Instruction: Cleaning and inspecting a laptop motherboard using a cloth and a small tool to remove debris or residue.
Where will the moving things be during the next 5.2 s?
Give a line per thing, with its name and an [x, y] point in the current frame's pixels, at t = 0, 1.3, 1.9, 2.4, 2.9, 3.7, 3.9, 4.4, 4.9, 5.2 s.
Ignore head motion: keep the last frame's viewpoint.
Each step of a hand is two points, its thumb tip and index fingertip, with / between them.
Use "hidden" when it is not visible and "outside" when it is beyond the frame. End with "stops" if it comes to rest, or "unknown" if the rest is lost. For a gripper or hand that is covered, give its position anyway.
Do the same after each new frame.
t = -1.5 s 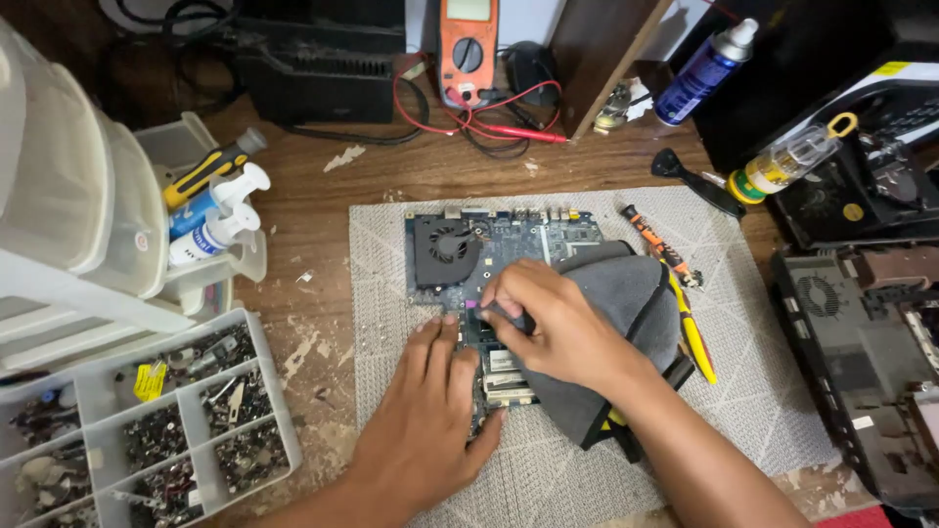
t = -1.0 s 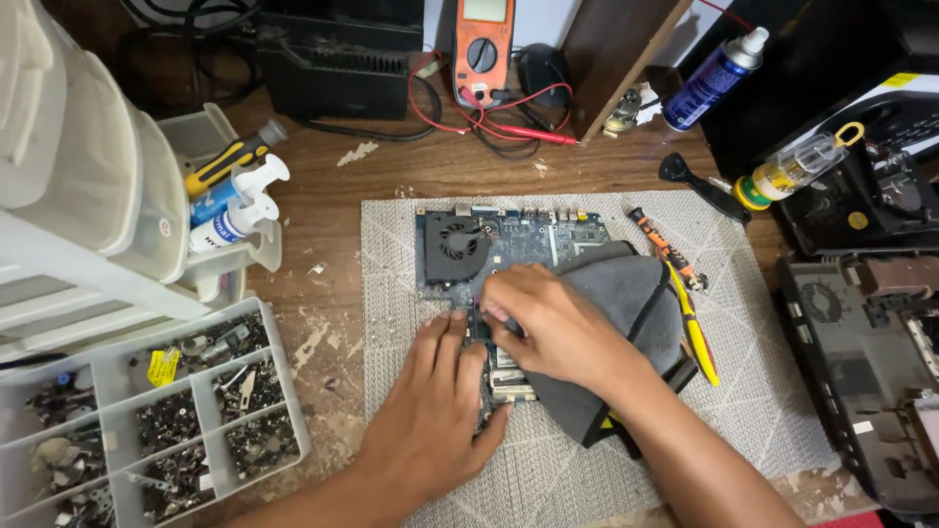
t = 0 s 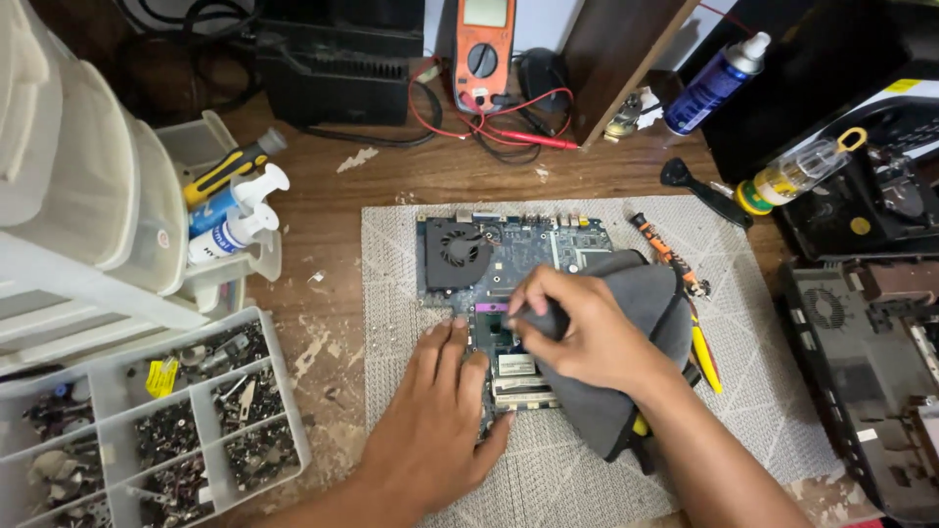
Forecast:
right hand: [515, 325]/[547, 319] [503, 332]/[530, 320] [510, 330]/[530, 322] [519, 332]/[532, 320] [517, 332]/[527, 321] [504, 334]/[537, 320] [504, 336]/[527, 328] [505, 321]/[523, 323] [511, 321]/[525, 319] [508, 330]/[531, 326]

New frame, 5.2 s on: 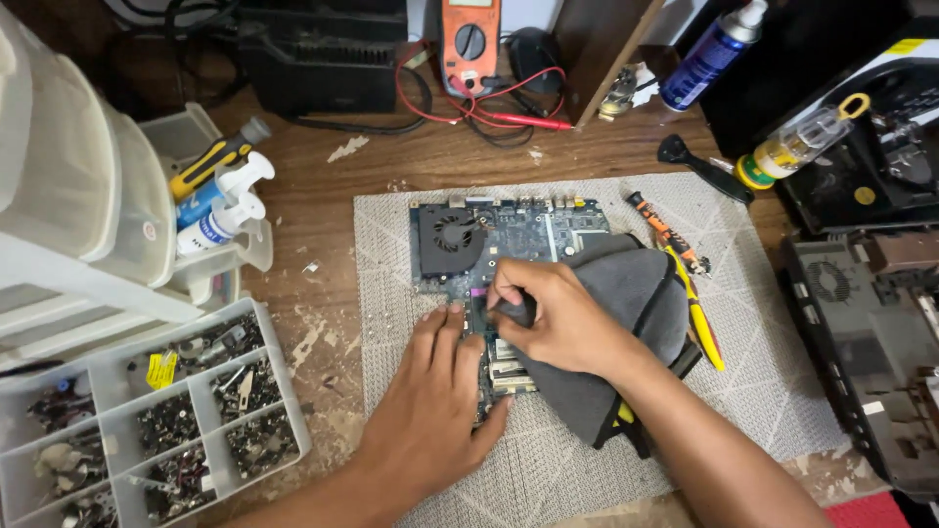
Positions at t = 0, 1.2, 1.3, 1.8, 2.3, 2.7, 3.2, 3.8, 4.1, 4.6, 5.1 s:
right hand: [504, 312]/[525, 307] [508, 308]/[527, 303] [509, 309]/[533, 300] [510, 314]/[524, 313] [493, 313]/[525, 310] [496, 311]/[523, 310] [493, 306]/[521, 304] [520, 288]/[525, 271] [519, 285]/[519, 272] [492, 313]/[491, 299] [501, 311]/[489, 305]

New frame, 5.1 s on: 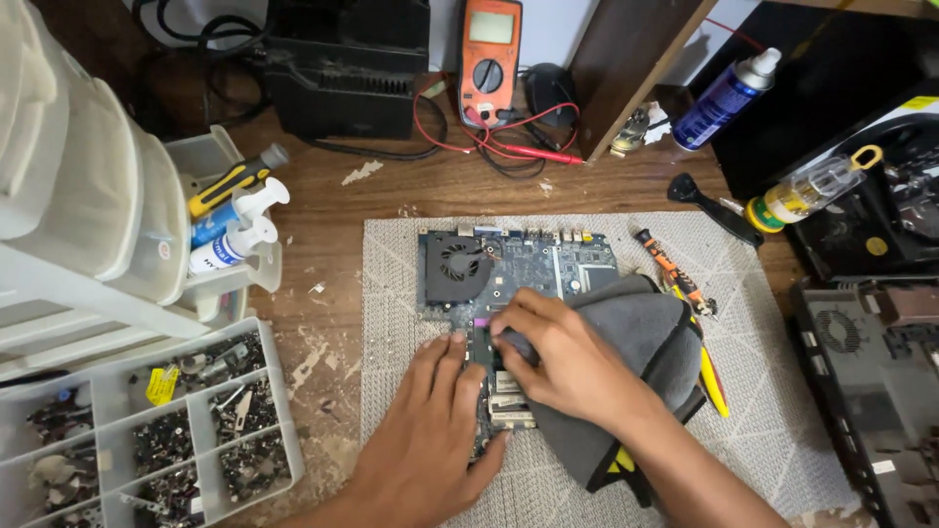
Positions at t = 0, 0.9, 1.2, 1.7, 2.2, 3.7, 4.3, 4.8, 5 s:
right hand: [504, 345]/[492, 338] [501, 344]/[489, 340] [504, 350]/[489, 351] [503, 341]/[487, 342] [499, 354]/[489, 357] [517, 356]/[506, 358] [514, 350]/[501, 353] [514, 340]/[502, 347] [511, 335]/[496, 342]

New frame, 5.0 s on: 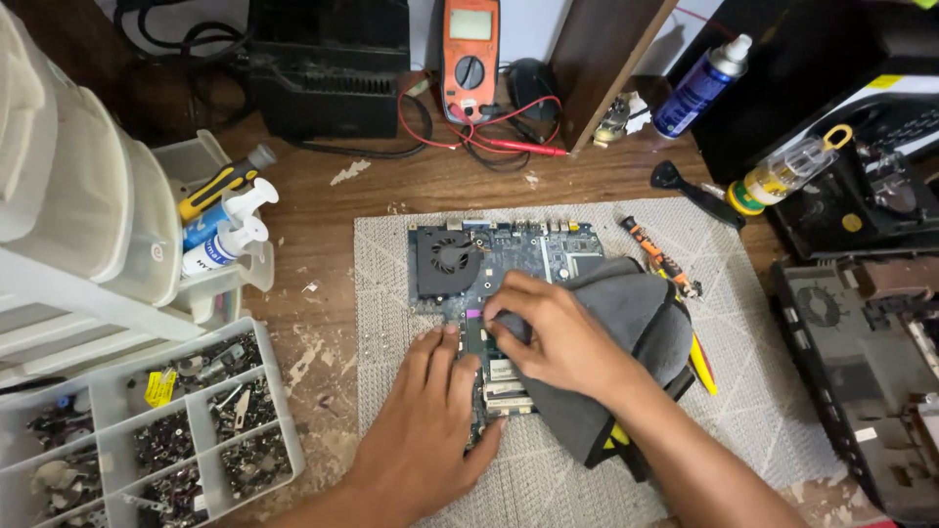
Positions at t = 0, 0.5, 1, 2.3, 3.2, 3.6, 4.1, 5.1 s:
gray microfiber cloth with yellow underside: [610, 340] [615, 341] [613, 341] [610, 342] [612, 344] [608, 345] [608, 342] [633, 362]
right hand: [503, 325]/[488, 332] [506, 329]/[491, 327] [506, 329]/[486, 333] [496, 348]/[488, 351] [494, 350]/[488, 352] [485, 349]/[478, 346] [489, 333]/[476, 333] [603, 287]/[606, 286]

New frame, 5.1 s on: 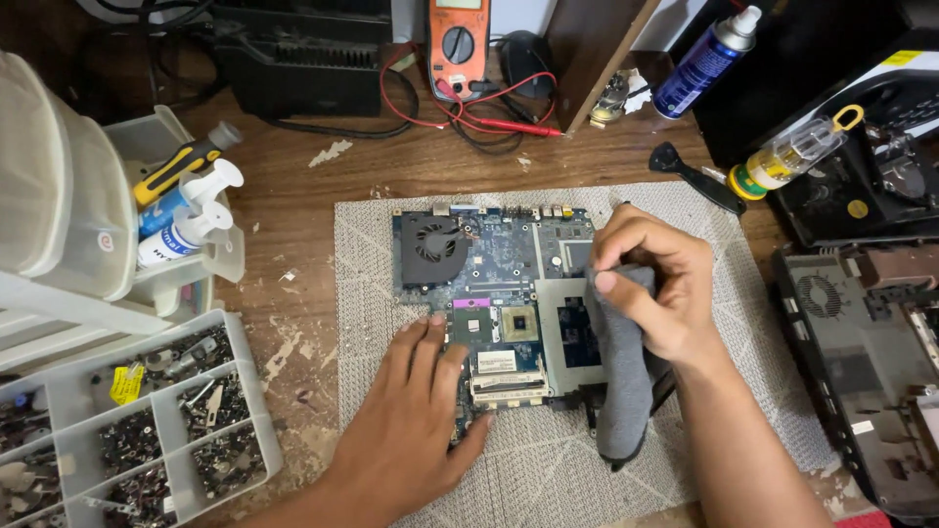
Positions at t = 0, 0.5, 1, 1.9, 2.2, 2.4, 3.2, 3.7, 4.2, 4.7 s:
gray microfiber cloth with yellow underside: [625, 358] [621, 345] [620, 346] [610, 347] [597, 332] [594, 333] [596, 337] stops
left hand: [498, 419]/[464, 345] [495, 418]/[471, 337] [493, 418]/[487, 338] [494, 418]/[486, 339] [493, 418]/[464, 346] [492, 419]/[461, 348] [499, 415]/[468, 327] [506, 414]/[475, 315] [510, 414]/[463, 333] [505, 413]/[467, 316]
right hand: [595, 278]/[598, 277] [535, 323]/[528, 323] [531, 333]/[524, 333] [527, 298]/[522, 297] [474, 331]/[471, 325] [472, 340]/[467, 335] [490, 297]/[481, 297] stops

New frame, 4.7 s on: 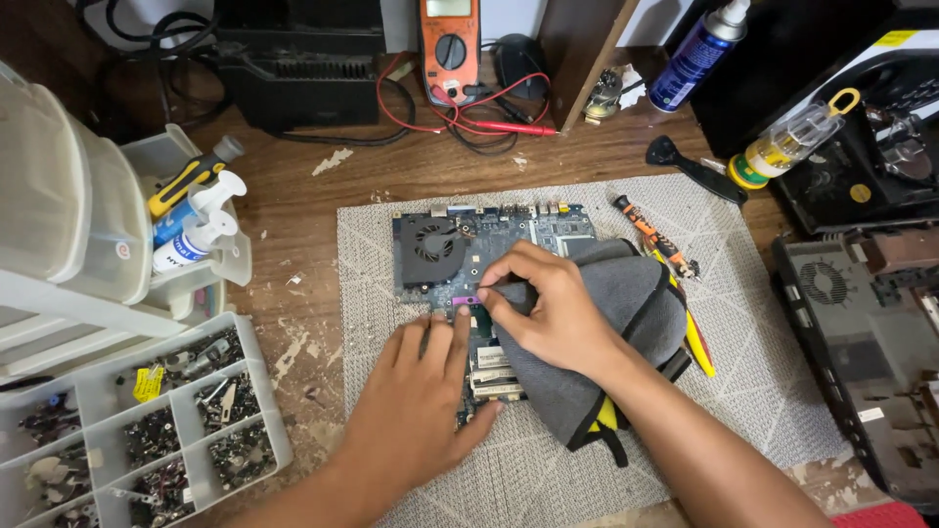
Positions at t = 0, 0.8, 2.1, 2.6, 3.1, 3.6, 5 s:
left hand: [504, 405]/[465, 312] [503, 405]/[474, 311] [509, 408]/[465, 328] [506, 404]/[470, 307] [504, 404]/[486, 319] [506, 408]/[473, 337] [507, 405]/[475, 317]

